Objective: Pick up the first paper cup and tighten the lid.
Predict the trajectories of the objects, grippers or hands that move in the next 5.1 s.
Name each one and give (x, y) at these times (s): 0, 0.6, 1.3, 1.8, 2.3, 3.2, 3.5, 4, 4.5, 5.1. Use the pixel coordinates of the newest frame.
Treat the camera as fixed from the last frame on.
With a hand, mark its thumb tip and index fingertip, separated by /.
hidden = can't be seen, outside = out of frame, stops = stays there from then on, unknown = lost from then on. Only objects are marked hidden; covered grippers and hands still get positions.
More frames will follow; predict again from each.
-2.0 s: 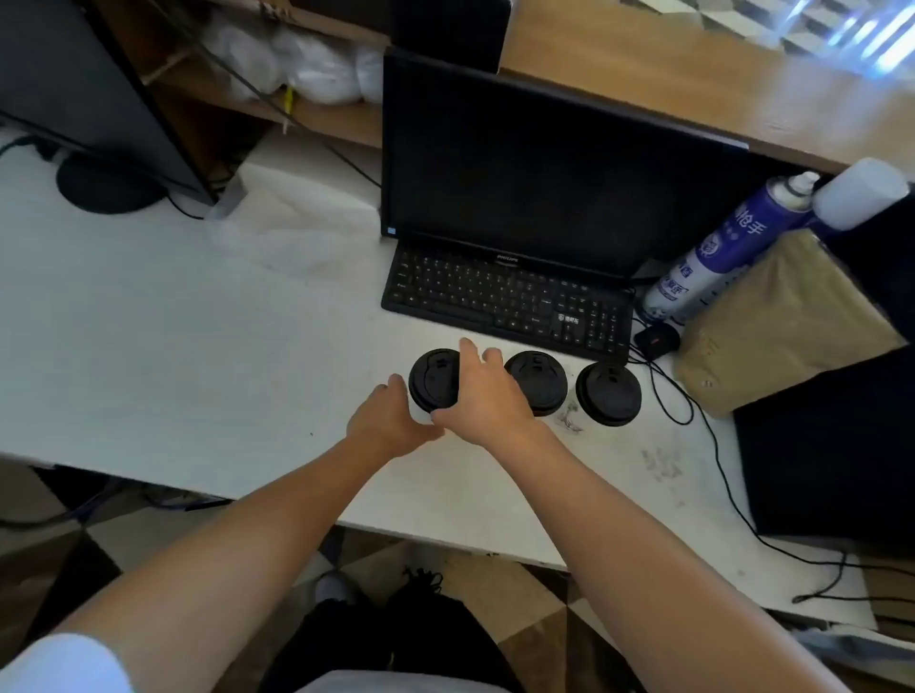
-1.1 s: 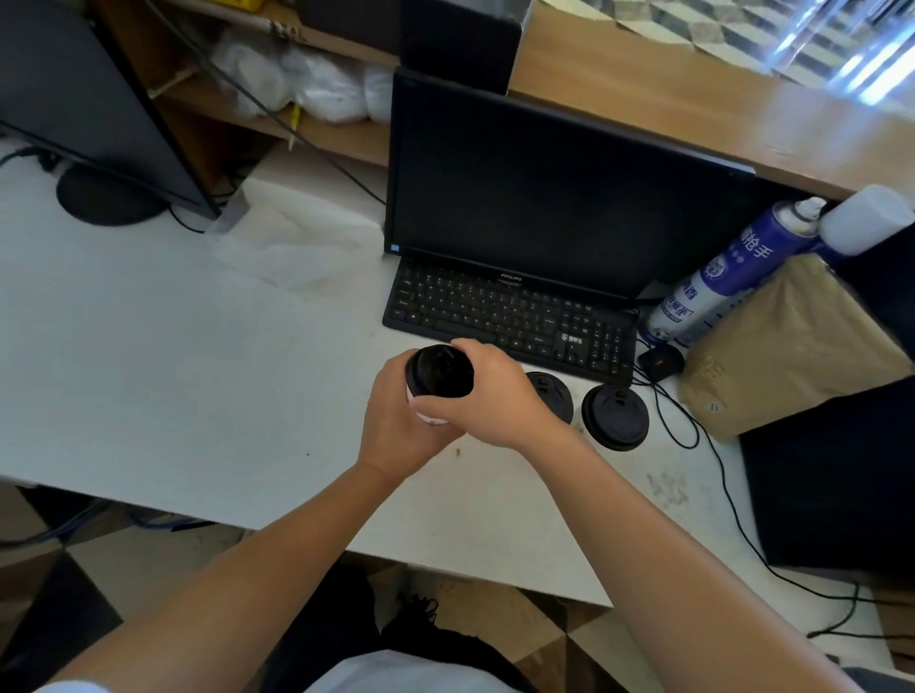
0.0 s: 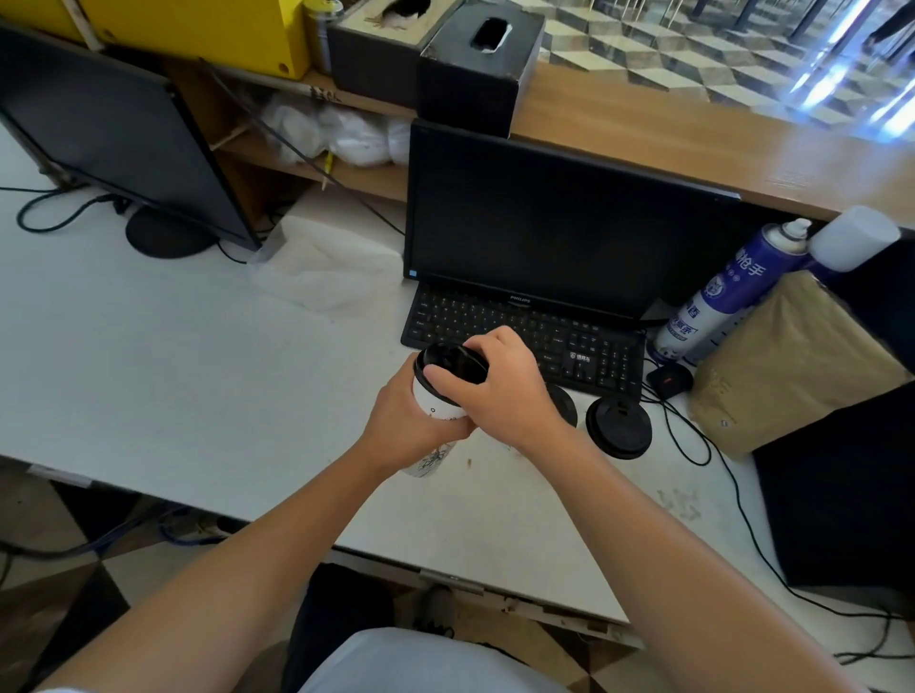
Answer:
white paper cup with black lid: (442, 403) (438, 385) (446, 400) (450, 406) (452, 392) (457, 409) (456, 394) (470, 391) (473, 402) (469, 404)
left hand: (479, 419)/(459, 358) (478, 387)/(421, 334) (492, 414)/(454, 337) (494, 423)/(458, 355) (505, 402)/(446, 339) (489, 432)/(485, 367) (487, 421)/(472, 343) (441, 331)/(484, 336) (434, 350)/(471, 362) (431, 345)/(461, 361)
right hand: (427, 368)/(451, 364) (429, 351)/(448, 359) (426, 371)/(458, 351) (442, 362)/(446, 344) (441, 328)/(474, 359) (495, 316)/(452, 333) (495, 333)/(459, 343) (510, 334)/(459, 344) (511, 352)/(480, 362) (501, 350)/(476, 363)

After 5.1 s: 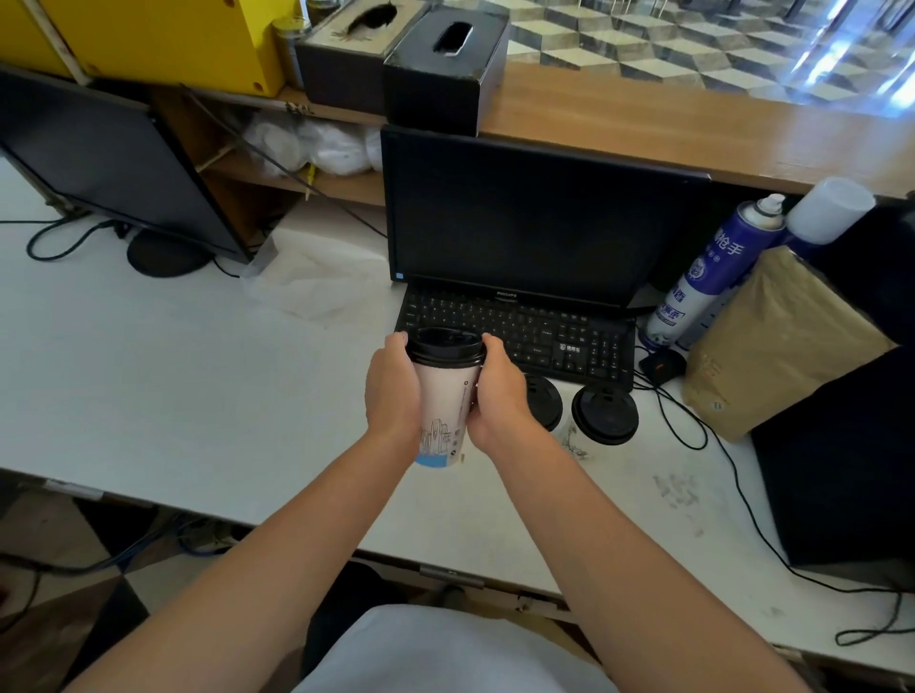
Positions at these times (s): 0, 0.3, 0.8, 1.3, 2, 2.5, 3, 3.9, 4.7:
white paper cup with black lid: (445, 396) (431, 396) (432, 396) (428, 400) (415, 379) (422, 294) (443, 318) (428, 338) (418, 361)
left hand: (403, 340)/(435, 354) (382, 355)/(420, 355) (385, 359)/(422, 342) (366, 358)/(409, 364) (380, 445)/(339, 424) stops
right hand: (477, 342)/(452, 356) (461, 339)/(423, 353) (464, 344)/(428, 352) (408, 412)/(426, 365) (402, 405)/(411, 349) (429, 323)/(380, 275) (448, 353)/(422, 327) (429, 371)/(411, 311) (395, 391)/(429, 328)

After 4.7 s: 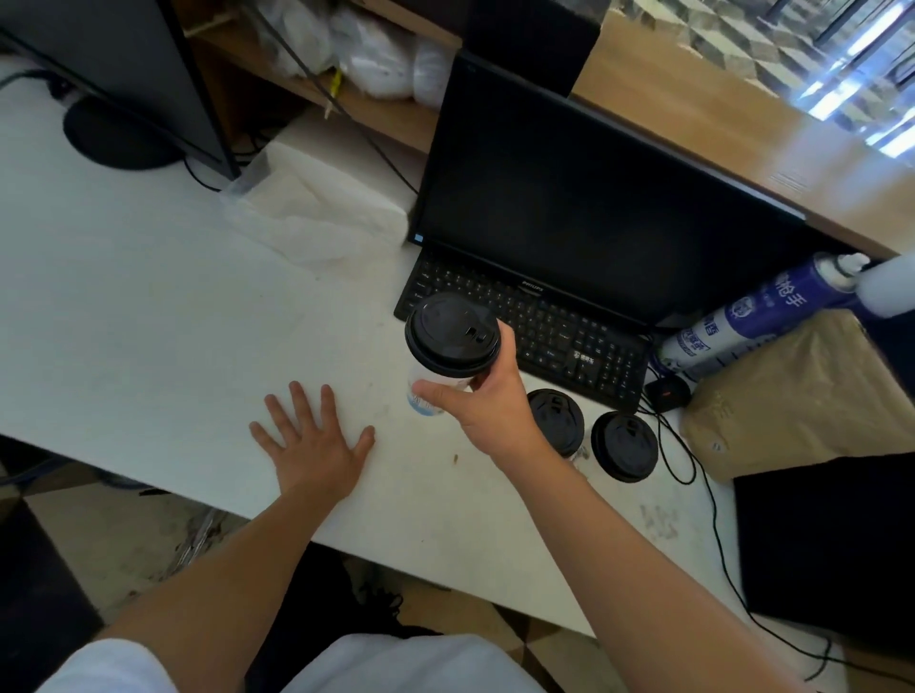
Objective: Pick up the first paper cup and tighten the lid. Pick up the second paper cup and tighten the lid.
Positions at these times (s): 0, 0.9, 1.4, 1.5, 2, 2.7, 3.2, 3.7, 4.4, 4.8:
white paper cup with black lid: (446, 360) (540, 380) (605, 365) (614, 354) (780, 124) outside outside outside (788, 112) (788, 112)
left hand: (368, 425)/(318, 391) (499, 397)/(489, 321) (527, 379)/(544, 311) (535, 368)/(549, 301) (672, 202)/(679, 121) (696, 59)/(697, 1) (663, 83)/(675, 27) (672, 82)/(650, 15) (639, 261)/(662, 215) (471, 443)/(471, 389)
right hand: (414, 391)/(464, 321) (463, 377)/(526, 310) (526, 369)/(568, 293) (534, 357)/(576, 286) (625, 186)/(685, 111) (687, 28)/outside (670, 52)/(712, 7) (684, 50)/(759, 13) (691, 262)/(686, 228) (582, 488)/(584, 467)

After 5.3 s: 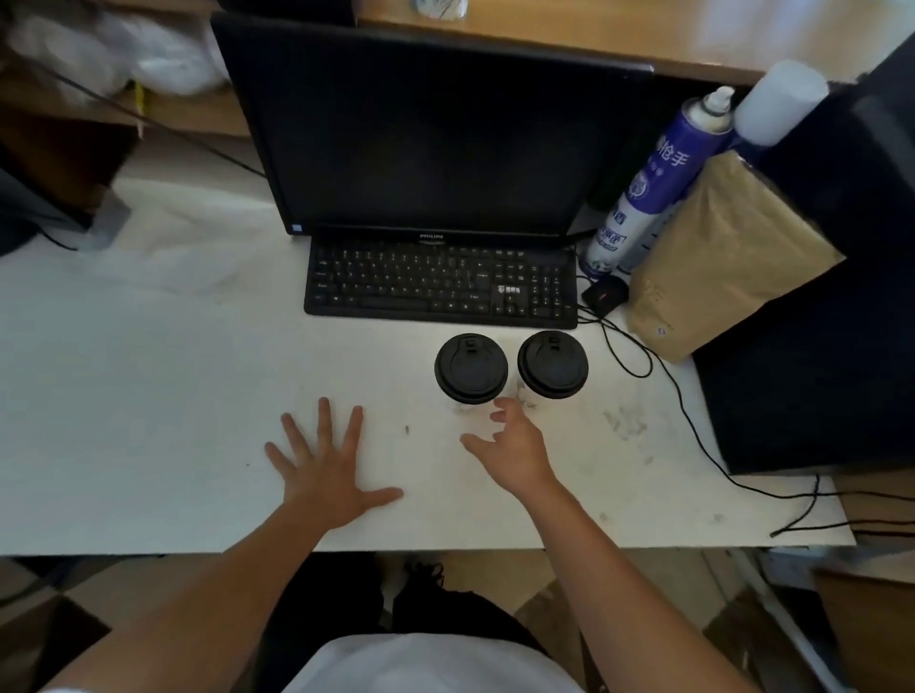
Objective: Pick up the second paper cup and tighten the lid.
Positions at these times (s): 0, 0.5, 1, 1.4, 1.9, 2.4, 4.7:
white paper cup with black lid: (470, 374) (470, 372) (462, 347) (437, 331) (407, 358) (426, 355) (388, 369)
left hand: (406, 478)/(347, 401) (400, 480)/(348, 403) (401, 488)/(346, 406) (389, 477)/(349, 401) (403, 391)/(404, 282) (438, 378)/(407, 288) (427, 357)/(346, 268)
right hand: (462, 435)/(496, 401) (431, 402)/(480, 362) (439, 380)/(474, 326) (423, 371)/(441, 283) (414, 401)/(399, 316) (411, 402)/(408, 315) (346, 394)/(391, 325)

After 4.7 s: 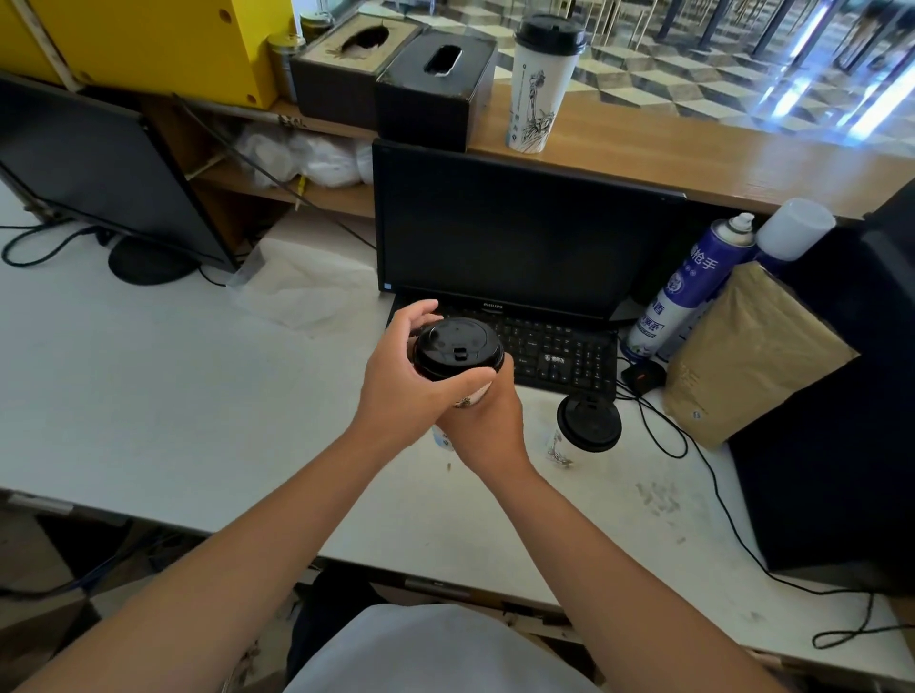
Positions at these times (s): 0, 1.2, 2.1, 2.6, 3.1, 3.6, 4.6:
white paper cup with black lid: (457, 379) (446, 400) (464, 413) (458, 401) (466, 272) (453, 332) (440, 322)
left hand: (490, 370)/(439, 302) (463, 369)/(429, 316) (376, 474)/(336, 443) (373, 473)/(335, 443) (373, 473)/(337, 445) (374, 474)/(338, 448) (370, 471)/(334, 441)
right hand: (418, 400)/(462, 351) (413, 423)/(450, 359) (436, 449)/(469, 386) (442, 441)/(462, 380) (481, 301)/(442, 236) (456, 368)/(411, 332) (410, 362)/(446, 293)

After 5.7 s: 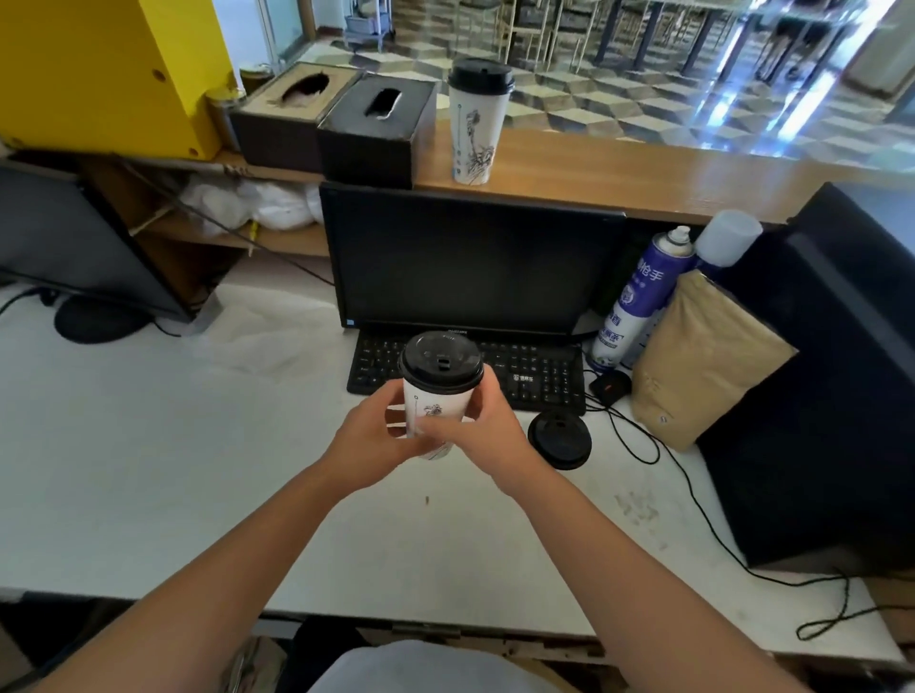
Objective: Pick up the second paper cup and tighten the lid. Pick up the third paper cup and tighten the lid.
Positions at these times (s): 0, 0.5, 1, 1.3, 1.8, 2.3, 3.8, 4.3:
white paper cup with black lid: (439, 394) (463, 347) (529, 190) (551, 125) (556, 128) (550, 138) (544, 187) hidden
left hand: (439, 436)/(422, 383) (463, 388)/(454, 336) (541, 223)/(529, 176) (554, 165)/(540, 125) (559, 155)/(547, 122) (553, 162)/(540, 131) (481, 498)/(476, 453) (455, 524)/(424, 479)
right hand: (416, 428)/(449, 365) (450, 377)/(474, 320) (517, 211)/(548, 152) (541, 142)/(576, 98) (549, 135)/(575, 109) (541, 148)/(565, 125) (533, 503)/(528, 487) (546, 501)/(576, 480)

